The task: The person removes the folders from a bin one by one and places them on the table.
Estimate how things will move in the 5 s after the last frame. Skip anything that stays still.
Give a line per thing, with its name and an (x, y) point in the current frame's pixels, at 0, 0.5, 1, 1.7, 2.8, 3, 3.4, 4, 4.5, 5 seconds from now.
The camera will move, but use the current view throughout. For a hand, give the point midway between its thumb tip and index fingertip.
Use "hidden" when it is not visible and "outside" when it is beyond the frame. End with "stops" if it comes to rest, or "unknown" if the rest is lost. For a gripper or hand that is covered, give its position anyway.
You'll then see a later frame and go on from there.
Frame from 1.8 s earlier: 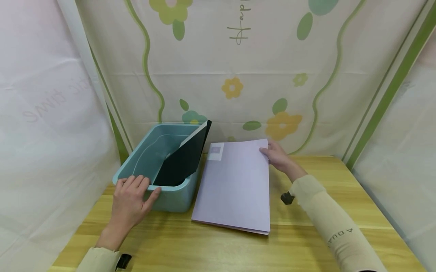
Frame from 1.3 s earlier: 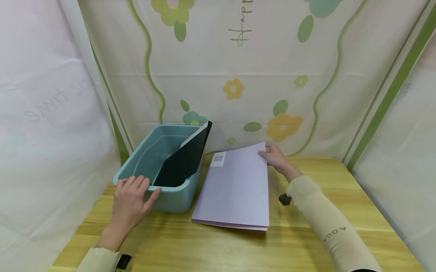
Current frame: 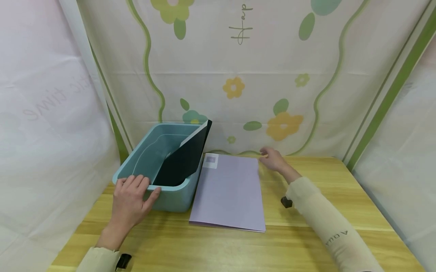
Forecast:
right hand: (261, 155) (259, 155) (256, 155) (249, 155) (233, 158) (230, 158) (224, 159) (219, 160) (213, 161) (206, 162)

